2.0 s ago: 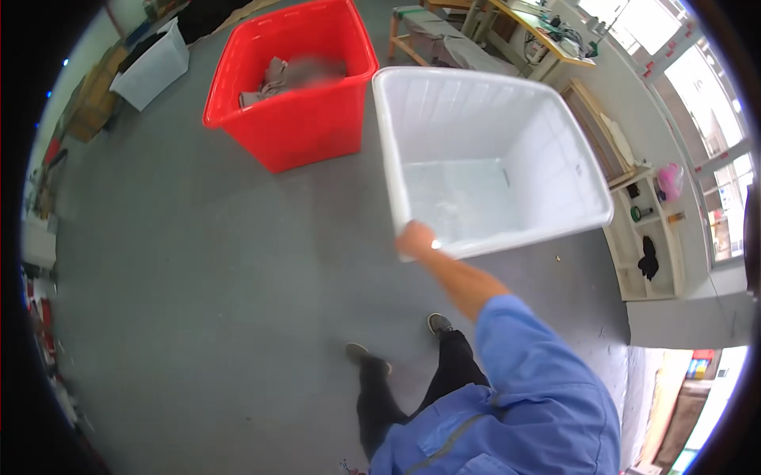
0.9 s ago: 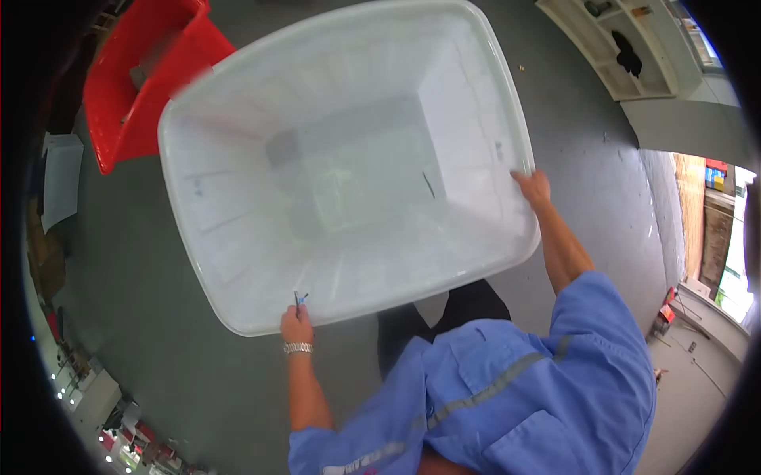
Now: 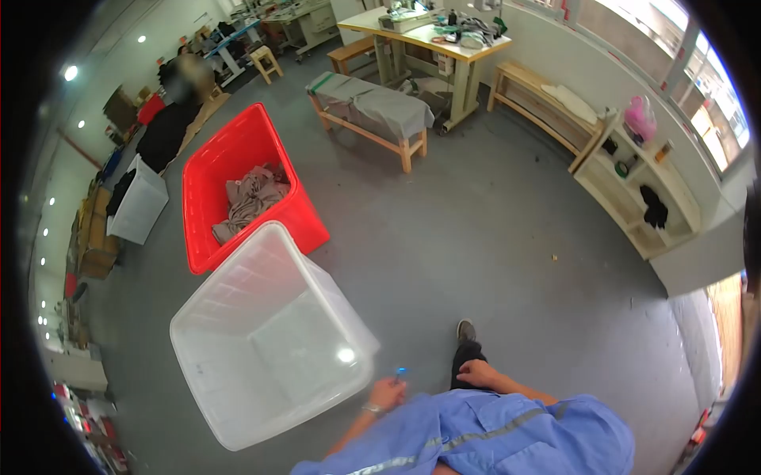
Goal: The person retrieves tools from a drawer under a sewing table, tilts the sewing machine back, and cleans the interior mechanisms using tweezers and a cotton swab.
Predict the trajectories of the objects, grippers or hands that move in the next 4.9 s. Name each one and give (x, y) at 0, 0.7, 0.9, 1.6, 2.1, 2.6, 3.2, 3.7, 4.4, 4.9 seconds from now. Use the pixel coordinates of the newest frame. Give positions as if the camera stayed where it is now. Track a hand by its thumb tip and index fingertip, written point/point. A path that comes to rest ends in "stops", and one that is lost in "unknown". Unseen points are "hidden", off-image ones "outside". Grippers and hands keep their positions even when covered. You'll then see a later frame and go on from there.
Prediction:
wooden bench covered in grey cloth: (371, 109) (371, 109) (371, 109) (371, 109) (345, 97) (302, 56) stops
small blue-handled metal tools: (400, 374) (350, 272) (331, 211) (308, 127) (309, 123) (286, 108) (314, 58) (329, 48) (348, 56) (345, 51)
left hand: (401, 383)/(399, 385) (361, 272)/(364, 279) (340, 211)/(344, 216) (313, 128)/(315, 130) (313, 122)/(313, 125) (290, 107)/(290, 109) (314, 61)/(314, 65) (327, 49)/(327, 51) (346, 43)/(352, 46) (336, 38)/(345, 40)
right hand: (457, 378)/(460, 372) (499, 259)/(500, 263) (495, 257)/(499, 257) (426, 125)/(431, 144) (399, 108)/(403, 121) (306, 87)/(310, 94) (315, 52)/(316, 58) (330, 44)/(331, 47) (348, 54)/(349, 56) (346, 47)/(347, 50)

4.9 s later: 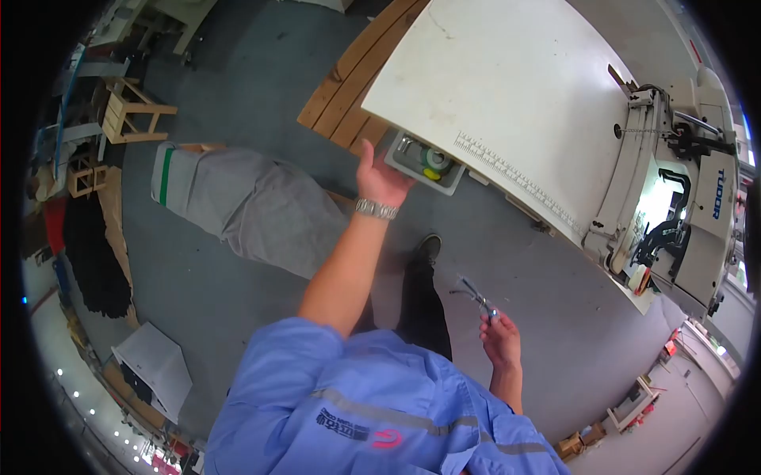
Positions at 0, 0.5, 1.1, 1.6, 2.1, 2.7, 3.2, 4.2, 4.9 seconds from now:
small blue-handled metal tools: (478, 298) (438, 213) (422, 185) (422, 184) hidden hidden hidden hidden hidden
grey plastic drawer: (424, 163) (410, 188) (414, 180) (413, 180) (398, 183) (432, 189) (470, 213) stops
left hand: (364, 141)/(402, 138) (371, 188)/(382, 182) (374, 187)/(381, 180) (374, 187)/(382, 181) (375, 188)/(383, 180) (369, 180)/(393, 174) (375, 229)/(358, 242) (533, 307)/(525, 290) (530, 302)/(518, 285)
right hand: (495, 316)/(491, 309) (447, 244)/(439, 237) (420, 197)/(415, 192) (420, 194)/(418, 190) (418, 140)/(424, 142) (438, 254)/(435, 250) (653, 282)/(651, 281) (645, 256)/(646, 254) (655, 269)/(653, 267)

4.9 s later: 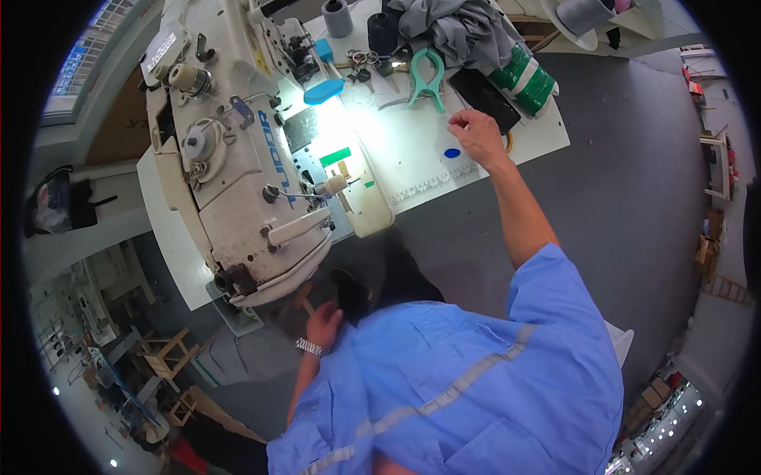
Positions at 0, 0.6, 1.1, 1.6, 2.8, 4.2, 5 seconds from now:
small blue oval plastic piece: (452, 153) (445, 160) (400, 254) (372, 280) (332, 308) (208, 389) (207, 380)
left hand: (340, 312)/(332, 303) (367, 299)/(366, 288) (395, 259)/(401, 259) (378, 283)/(382, 283) (359, 286)/(362, 288) (245, 364)/(249, 363) (243, 360)/(248, 359)
right hand: (450, 128)/(453, 125) (435, 170)/(440, 169) (410, 245)/(414, 246) (400, 103)/(398, 99) (518, 230)/(528, 222) (218, 316)/(223, 310) (218, 304)/(219, 301)

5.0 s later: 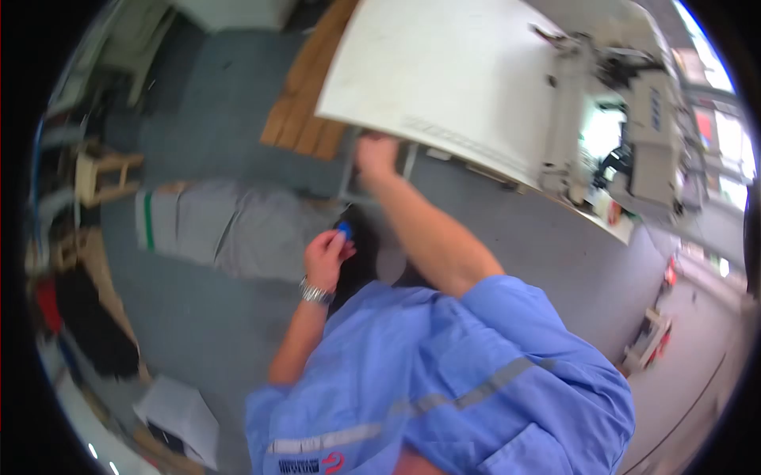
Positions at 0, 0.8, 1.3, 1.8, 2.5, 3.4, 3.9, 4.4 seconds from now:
small blue oval plastic piece: (344, 230) (368, 200) (394, 158) hidden hidden hidden hidden hidden
metal tweezers: hidden (389, 187) (472, 252) (533, 281) (574, 275) hidden hidden hidden
left hand: (339, 234)/(344, 236) (363, 201)/(366, 204) (393, 162)/(389, 165) (394, 161)/(387, 162) (614, 42)/(610, 32) (632, 62)/(624, 50) (636, 63)/(629, 56) (615, 52)/(615, 51)
right hand: (364, 140)/(361, 139) (391, 160)/(389, 166) (477, 229)/(473, 236) (537, 271)/(534, 273) (584, 258)/(579, 254) (591, 221)/(596, 213) (600, 220)/(599, 214) (562, 256)/(562, 253)

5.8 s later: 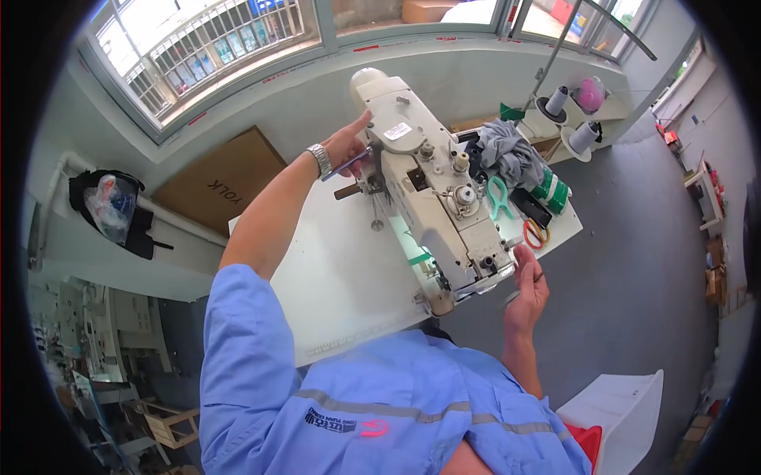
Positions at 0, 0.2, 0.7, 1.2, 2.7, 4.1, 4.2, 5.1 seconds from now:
left hand: (367, 113)/(363, 159) (381, 122)/(369, 158) (375, 159)/(372, 146) (373, 164)/(373, 165) (355, 173)/(356, 181) (329, 202)/(328, 210) (329, 194)/(328, 197) (380, 125)/(373, 154)
right hand: (531, 263)/(522, 249) (530, 249)/(520, 238) (524, 245)/(512, 235) (524, 247)/(513, 237) (521, 251)/(514, 238) (521, 252)/(514, 238) (522, 250)/(514, 236) (530, 246)/(514, 237)

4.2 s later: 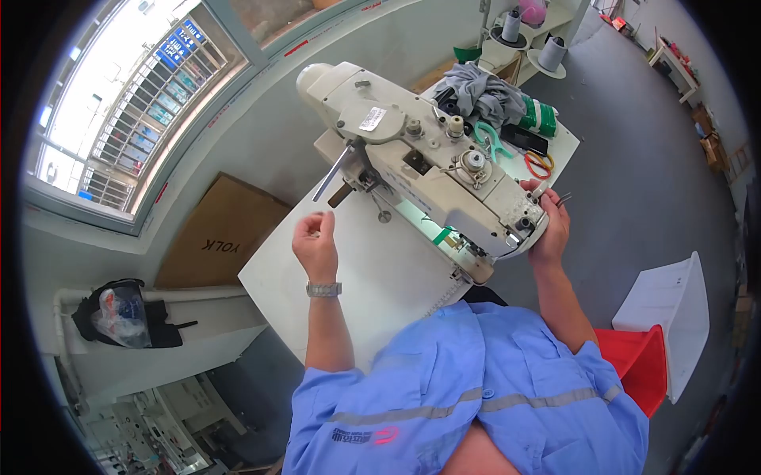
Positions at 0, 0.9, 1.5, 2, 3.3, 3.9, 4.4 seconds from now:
metal tweezers: (562, 199) hidden hidden hidden (541, 234) (535, 237) (600, 182)
cream Tudor sewing machine: (424, 166) (425, 163) (425, 164) (433, 170) (427, 179) (420, 179) (408, 218)
left hand: (328, 214)/(328, 217) (350, 120)/(354, 152) (345, 125)/(353, 152) (338, 131)/(352, 160) (318, 163)/(333, 164) (325, 181)/(331, 177) (314, 218)/(327, 206)
right hand: (546, 195)/(532, 183) (555, 189)/(533, 184) (556, 188)/(535, 184) (553, 190)/(535, 182) (520, 224)/(517, 198) (511, 237)/(499, 218) (602, 167)/(587, 178)

